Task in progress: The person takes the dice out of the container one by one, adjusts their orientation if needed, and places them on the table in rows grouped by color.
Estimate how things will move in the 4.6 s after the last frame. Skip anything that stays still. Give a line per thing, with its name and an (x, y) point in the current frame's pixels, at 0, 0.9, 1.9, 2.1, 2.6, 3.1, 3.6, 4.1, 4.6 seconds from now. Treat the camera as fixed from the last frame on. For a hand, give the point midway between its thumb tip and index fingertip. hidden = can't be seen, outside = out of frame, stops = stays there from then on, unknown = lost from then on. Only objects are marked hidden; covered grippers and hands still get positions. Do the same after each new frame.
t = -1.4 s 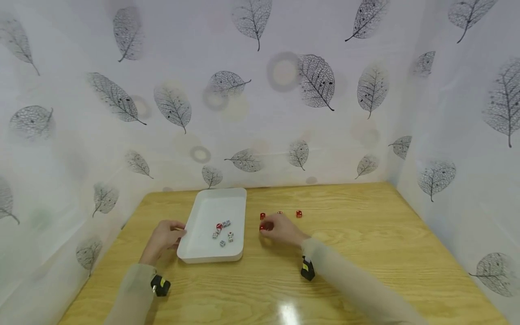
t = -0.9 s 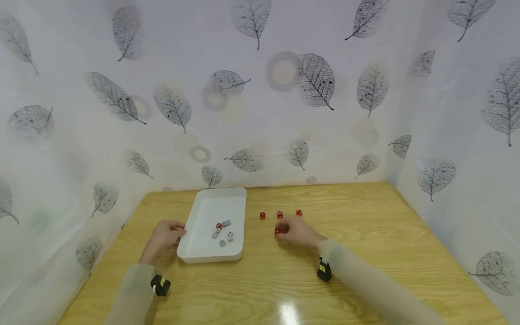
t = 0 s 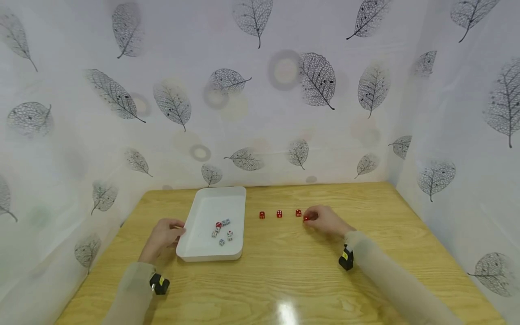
red die: (306, 218) (316, 212) stops
right hand: (304, 222) (314, 214) (316, 214) (316, 214) (316, 214) (321, 214) (312, 218) (289, 225) (265, 228)

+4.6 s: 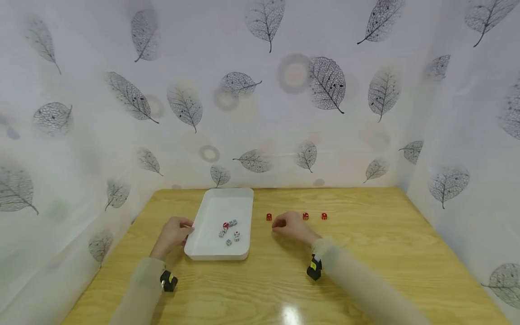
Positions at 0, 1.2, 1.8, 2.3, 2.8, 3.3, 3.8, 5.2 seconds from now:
red die: (226, 225) (226, 225) (225, 224) (228, 224) (226, 220) (235, 217) (249, 221) (303, 227)
right hand: (272, 229) (229, 224) (223, 225) (226, 229) (223, 224) (232, 221) (246, 223) (300, 230)

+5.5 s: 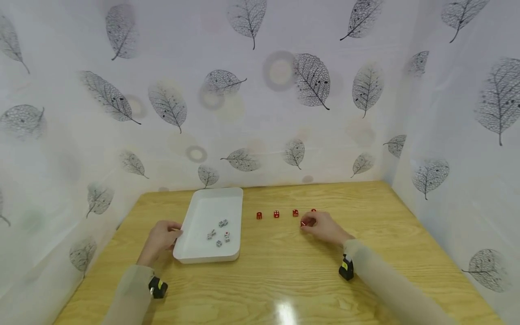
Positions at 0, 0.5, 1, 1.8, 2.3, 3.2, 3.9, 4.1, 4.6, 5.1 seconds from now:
red die: (303, 224) (320, 220) (327, 211) stops
right hand: (301, 227) (317, 223) (325, 214) (328, 212) (328, 212) (329, 215) (296, 228) (284, 229) (261, 234) (241, 234)

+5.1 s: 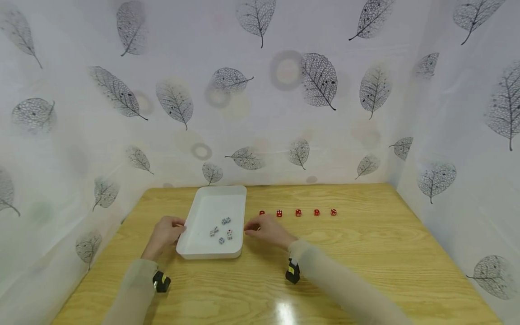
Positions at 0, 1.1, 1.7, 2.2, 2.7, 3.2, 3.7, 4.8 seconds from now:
small white die: (221, 240) hidden (222, 239) (222, 238) (220, 232) (231, 224) (244, 221) (252, 223)
right hand: (244, 232) (218, 241) (217, 243) (219, 244) (218, 238) (227, 225) (241, 222) (250, 227)

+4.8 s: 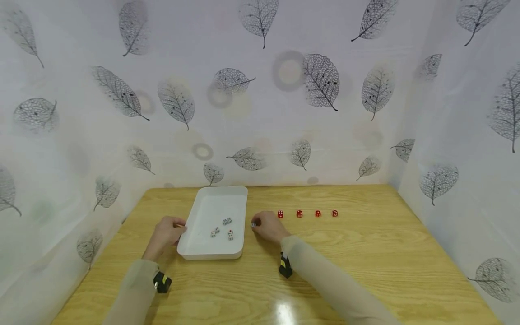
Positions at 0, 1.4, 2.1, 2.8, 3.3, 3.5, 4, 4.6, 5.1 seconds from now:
right hand: (251, 227) (252, 223) (238, 223) (225, 235) (228, 237) (228, 236) (226, 235) (227, 239) (224, 228)

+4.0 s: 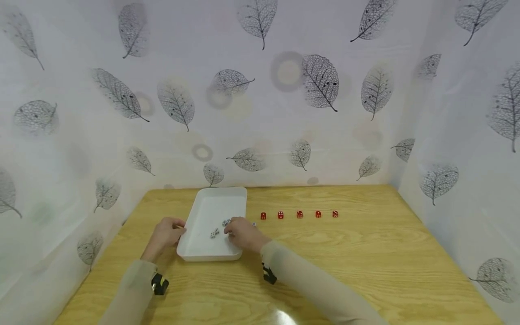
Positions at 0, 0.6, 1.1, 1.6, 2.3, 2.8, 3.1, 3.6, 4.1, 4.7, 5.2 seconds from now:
small white die: hidden (229, 236) (229, 228) (239, 221) (261, 222) (268, 223) stops
right hand: (227, 236) (227, 240) (225, 229) (235, 223) (259, 226) (265, 226) (266, 227) (267, 227) (267, 227) (269, 224) (252, 225)

